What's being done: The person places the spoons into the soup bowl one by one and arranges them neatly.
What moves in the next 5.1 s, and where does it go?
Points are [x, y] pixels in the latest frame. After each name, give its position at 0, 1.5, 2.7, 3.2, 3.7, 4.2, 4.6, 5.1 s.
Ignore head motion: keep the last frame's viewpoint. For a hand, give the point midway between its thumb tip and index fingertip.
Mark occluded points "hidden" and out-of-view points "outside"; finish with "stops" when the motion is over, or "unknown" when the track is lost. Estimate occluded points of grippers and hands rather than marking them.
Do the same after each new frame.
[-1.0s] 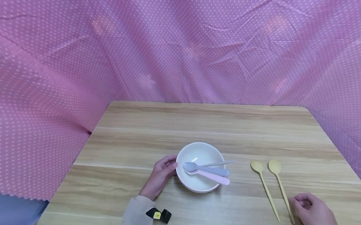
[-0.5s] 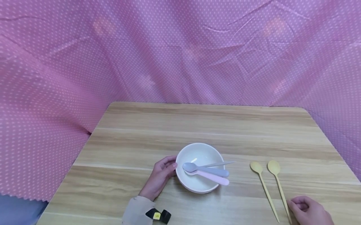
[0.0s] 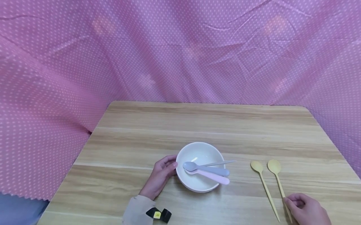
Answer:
long yellow spoon: [280, 186] [280, 183] [282, 174] [285, 168] [277, 156] [252, 157] [234, 162] [220, 163]
right hand: [283, 198] [282, 194] [291, 181] [295, 172] [289, 158] [264, 158] [244, 161] [230, 162]

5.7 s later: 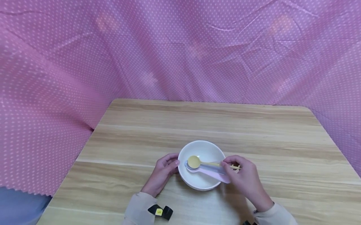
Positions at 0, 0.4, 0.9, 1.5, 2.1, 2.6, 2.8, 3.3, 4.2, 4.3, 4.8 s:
long yellow spoon: [212, 164] [209, 166] [204, 165] stops
long yellow spoon: [256, 188] [256, 188] [256, 188] [256, 188] [256, 188] [256, 188] [256, 188] [256, 188] [247, 196] stops
right hand: [220, 163] [216, 165] [210, 166] [210, 166] [224, 166] [240, 176] [244, 180] [255, 187] [259, 197] stops

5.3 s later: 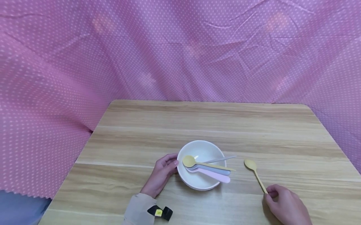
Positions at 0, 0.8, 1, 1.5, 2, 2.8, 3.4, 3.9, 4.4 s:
long yellow spoon: [261, 182] [262, 176] [261, 173] [260, 172] [259, 170] [255, 164] [240, 163] [221, 164] [215, 165]
right hand: [263, 193] [264, 190] [264, 186] [264, 181] [266, 178] [263, 172] [251, 172] [236, 172] [230, 171]

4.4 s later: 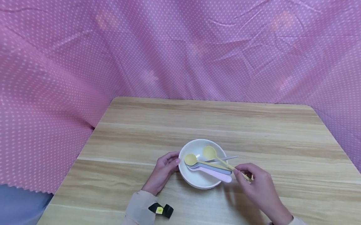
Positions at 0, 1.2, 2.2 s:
long yellow spoon: [226, 164] [212, 167] [208, 165]
right hand: [233, 171] [216, 170] [211, 168]

